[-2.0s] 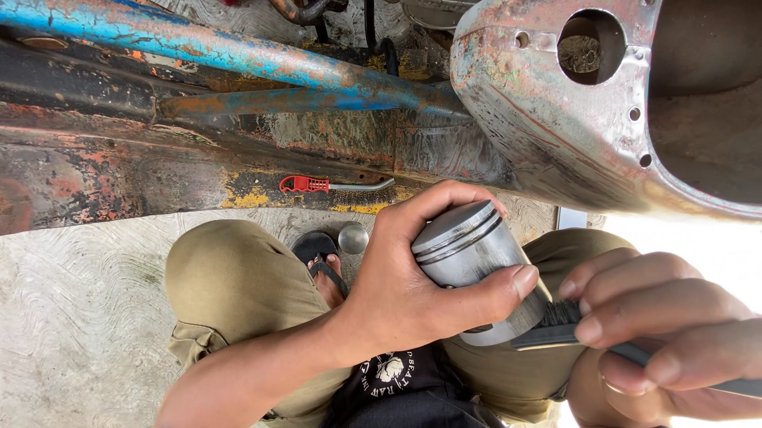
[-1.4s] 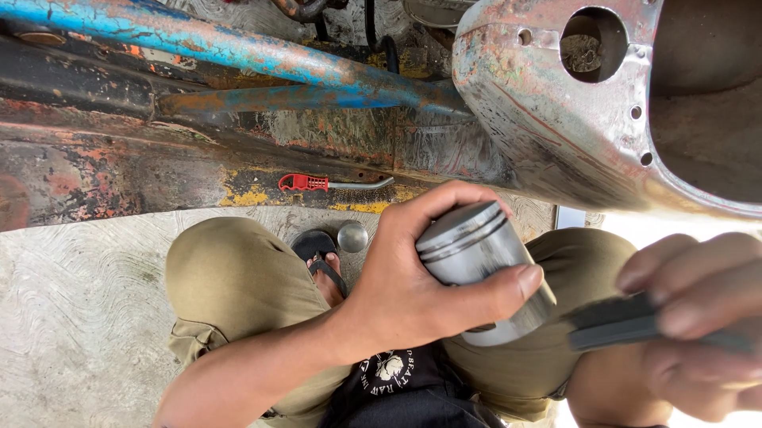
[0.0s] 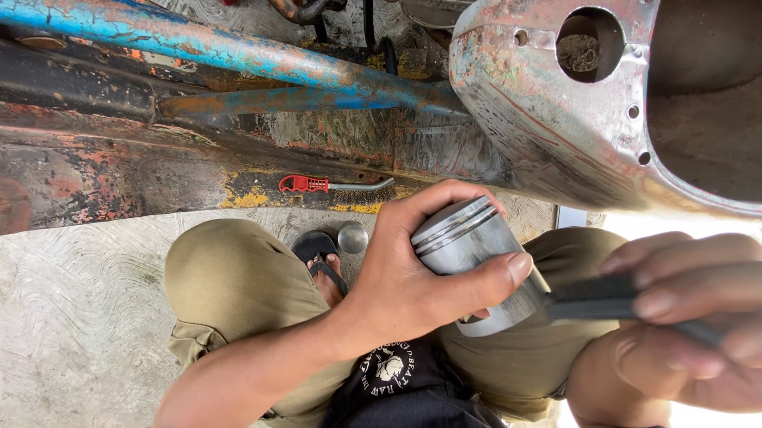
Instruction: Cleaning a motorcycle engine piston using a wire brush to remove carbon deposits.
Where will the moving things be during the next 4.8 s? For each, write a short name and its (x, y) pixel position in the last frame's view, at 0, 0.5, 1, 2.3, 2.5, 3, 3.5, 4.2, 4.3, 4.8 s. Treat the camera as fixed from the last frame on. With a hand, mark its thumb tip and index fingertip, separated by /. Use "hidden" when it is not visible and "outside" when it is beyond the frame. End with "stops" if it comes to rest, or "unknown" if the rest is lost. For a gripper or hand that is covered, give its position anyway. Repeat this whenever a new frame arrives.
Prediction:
silver engine piston: (480, 265) (481, 266) (474, 257) (481, 246) (477, 239) (482, 241) (466, 234) (482, 263) (481, 263) (486, 271)
black wire brush: (649, 309) (632, 318) (643, 318) (672, 298) (670, 289) (665, 281) (657, 278) (644, 296) (638, 299) (621, 288)
left hand: (527, 263)/(502, 230) (526, 264)/(502, 227) (519, 253)/(495, 221) (479, 203)/(518, 220) (463, 200)/(519, 182) (457, 220)/(514, 152) (462, 178)/(482, 195) (511, 242)/(515, 219) (512, 233)/(515, 226) (502, 245)/(515, 221)
right hand: (719, 370)/(698, 337) (657, 351)/(686, 333) (703, 364)/(669, 321) (746, 316)/(705, 273) (752, 315)/(708, 271) (747, 307)/(698, 258) (727, 309)/(693, 269) (703, 323)/(712, 269) (684, 323)/(694, 276) (613, 295)/(647, 262)

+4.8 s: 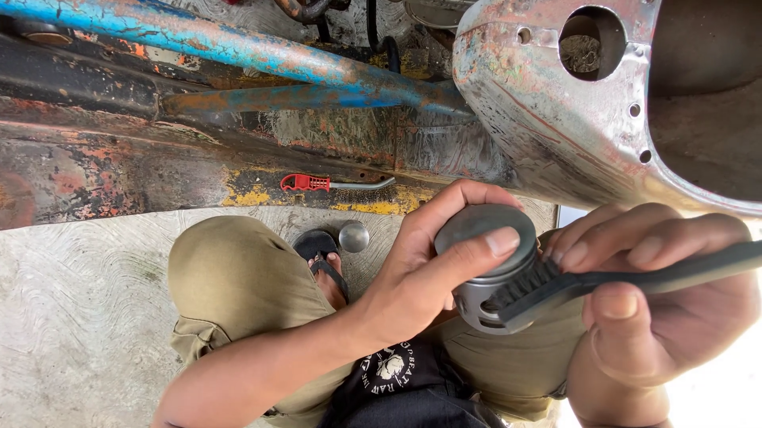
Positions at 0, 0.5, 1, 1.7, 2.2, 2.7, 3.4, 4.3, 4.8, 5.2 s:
silver engine piston: (488, 266) (496, 274) (497, 275) (496, 275) (498, 276) (497, 277) (507, 263) (511, 272) (505, 257) (504, 260)
black wire brush: (621, 283) (644, 271) (645, 265) (646, 256) (646, 260) (655, 244) (645, 258) (660, 239) (645, 261) (653, 256)
left hand: (504, 240)/(517, 218) (526, 263)/(529, 224) (527, 266)/(530, 226) (527, 271)/(528, 228) (532, 274)/(528, 229) (542, 293)/(529, 232) (554, 325)/(514, 204) (548, 337)/(532, 192) (554, 318)/(500, 168) (548, 309)/(506, 172)
right hand: (614, 290)/(648, 258) (662, 273)/(695, 244) (666, 267)/(692, 239) (664, 249)/(689, 227) (656, 255)/(681, 231) (665, 231)/(683, 212) (655, 244)/(686, 230) (694, 230)/(705, 209) (656, 249)/(691, 236) (675, 248)/(699, 231)

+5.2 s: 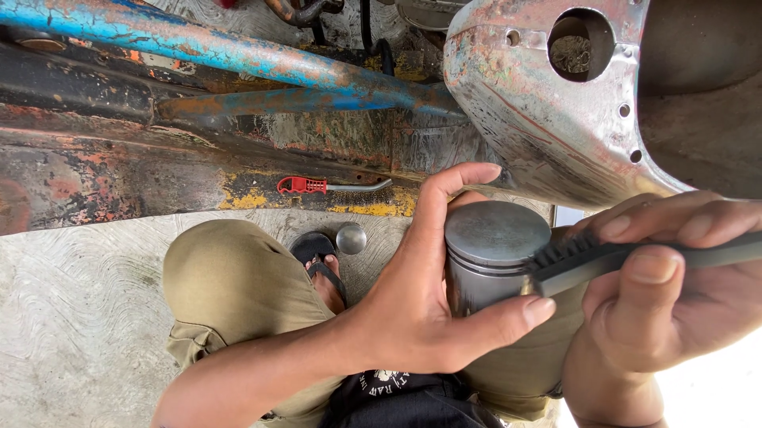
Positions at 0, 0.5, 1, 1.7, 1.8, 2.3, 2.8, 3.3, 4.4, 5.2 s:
black wire brush: (643, 256) (662, 238) (641, 259) (661, 244) (661, 251) (657, 257) (652, 262) (629, 272) (641, 268) (659, 259)
left hand: (538, 309)/(496, 174) (542, 342)/(532, 185) (546, 317)/(507, 190) (550, 325)/(506, 183) (547, 325)/(502, 182) (549, 323)/(496, 179) (548, 323)/(496, 180) (551, 318)/(501, 183) (547, 319)/(497, 180) (526, 307)/(517, 176)
right hand: (664, 248)/(688, 230) (703, 231)/(710, 205) (655, 243)/(684, 238) (694, 226)/(708, 219) (688, 238)/(701, 225) (684, 246)/(698, 232) (673, 251)/(697, 235) (633, 256)/(671, 251) (652, 258)/(689, 250) (679, 239)/(705, 233)

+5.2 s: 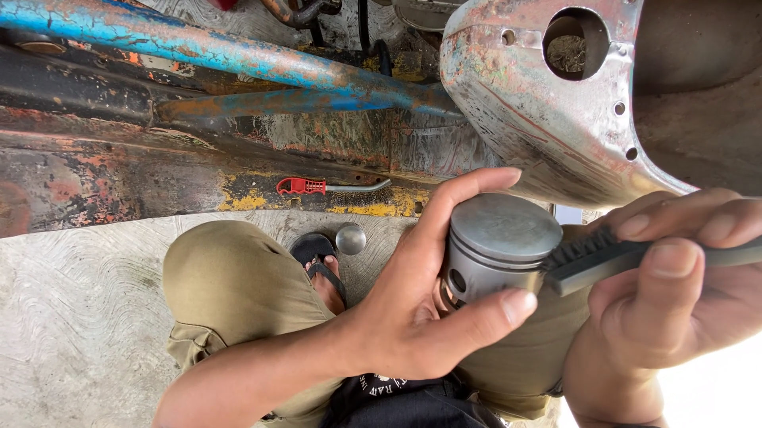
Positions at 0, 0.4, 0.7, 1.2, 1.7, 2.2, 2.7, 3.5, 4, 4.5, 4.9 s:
silver engine piston: (499, 253) (497, 258) (496, 254) (502, 259) (498, 259) (497, 254) (497, 248) (494, 247) (497, 249) (489, 241) (504, 248)
black wire brush: (655, 256) (658, 234) (648, 250) (660, 255) (667, 246) (654, 258) (654, 259) (662, 257) (657, 246) (639, 260) (651, 254)
left hand: (523, 303)/(513, 174) (531, 316)/(528, 182) (540, 311)/(515, 185) (546, 326)/(522, 187) (546, 324)/(515, 184) (545, 321)/(510, 179) (546, 307)/(509, 173) (552, 303)/(503, 166) (549, 306)/(493, 161) (526, 291)/(477, 159) (528, 310)/(489, 158)
right hand: (675, 235)/(700, 230) (689, 219)/(701, 205) (663, 243)/(689, 220) (683, 244)/(701, 224) (692, 233)/(706, 222) (658, 243)/(685, 229) (625, 251)/(660, 235) (628, 244)/(663, 233) (678, 230)/(709, 220) (651, 251)/(682, 239) (677, 247)/(700, 237)

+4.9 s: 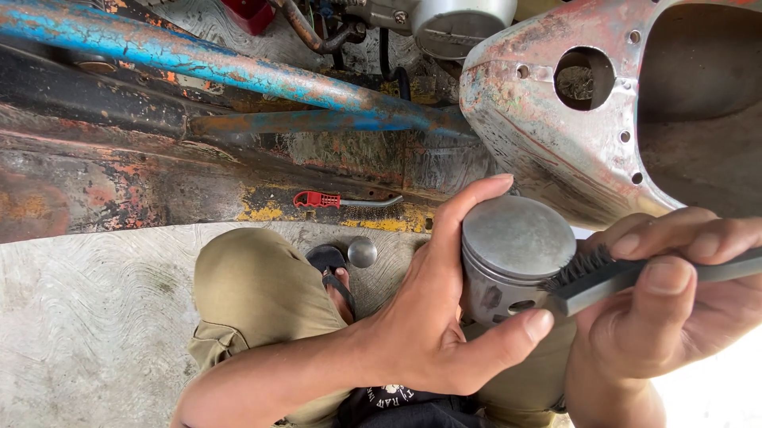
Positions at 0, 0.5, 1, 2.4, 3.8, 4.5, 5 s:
silver engine piston: (514, 258) (516, 273) (511, 275) (510, 269) (510, 271) (524, 259) (510, 266)
black wire brush: (652, 271) (656, 263) (655, 266) (664, 243) (667, 242) (683, 227) (672, 233)
left hand: (536, 315)/(502, 177) (555, 336)/(532, 213) (560, 341)/(521, 215) (561, 332)/(513, 210) (560, 340)/(514, 213) (545, 325)/(503, 155) (553, 334)/(519, 195)
right hand: (676, 264)/(699, 256) (674, 260)/(692, 239) (665, 258)/(680, 244) (670, 232)/(681, 220) (677, 230)/(691, 217) (701, 216)/(705, 203) (673, 226)/(677, 212)

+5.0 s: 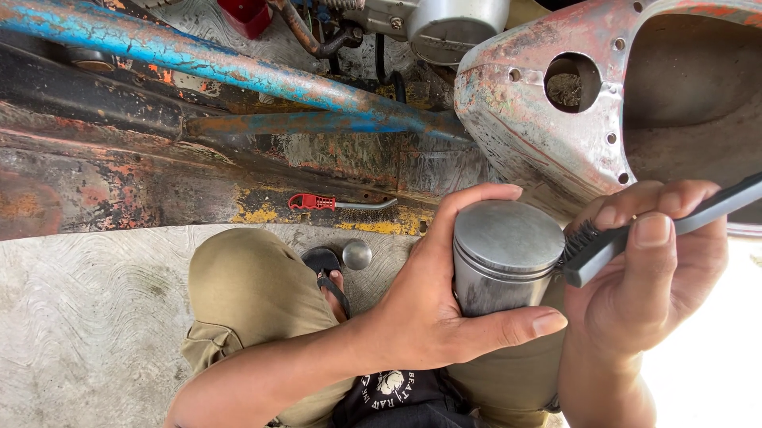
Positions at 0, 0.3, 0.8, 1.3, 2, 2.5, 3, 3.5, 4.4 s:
silver engine piston: (505, 259) (504, 251) (506, 256) (502, 252) stops
black wire brush: (657, 228) (644, 249) (649, 252) (653, 238) (656, 237) (654, 237) (642, 249) (636, 254) (649, 244)
left hand: (546, 323)/(513, 191) (551, 312)/(500, 180) (551, 319)/(505, 185) (553, 318)/(497, 181) (550, 317)/(490, 181) (549, 315)/(488, 175) (546, 305)/(484, 174) (543, 304)/(484, 174) (548, 310)/(480, 178)
right hand: (658, 222)/(662, 209) (641, 240)/(654, 231) (650, 239)/(665, 230) (666, 223)/(677, 214) (666, 228)/(683, 216) (668, 226)/(682, 214) (638, 236)/(658, 231) (634, 241)/(656, 233) (656, 229)/(676, 220)

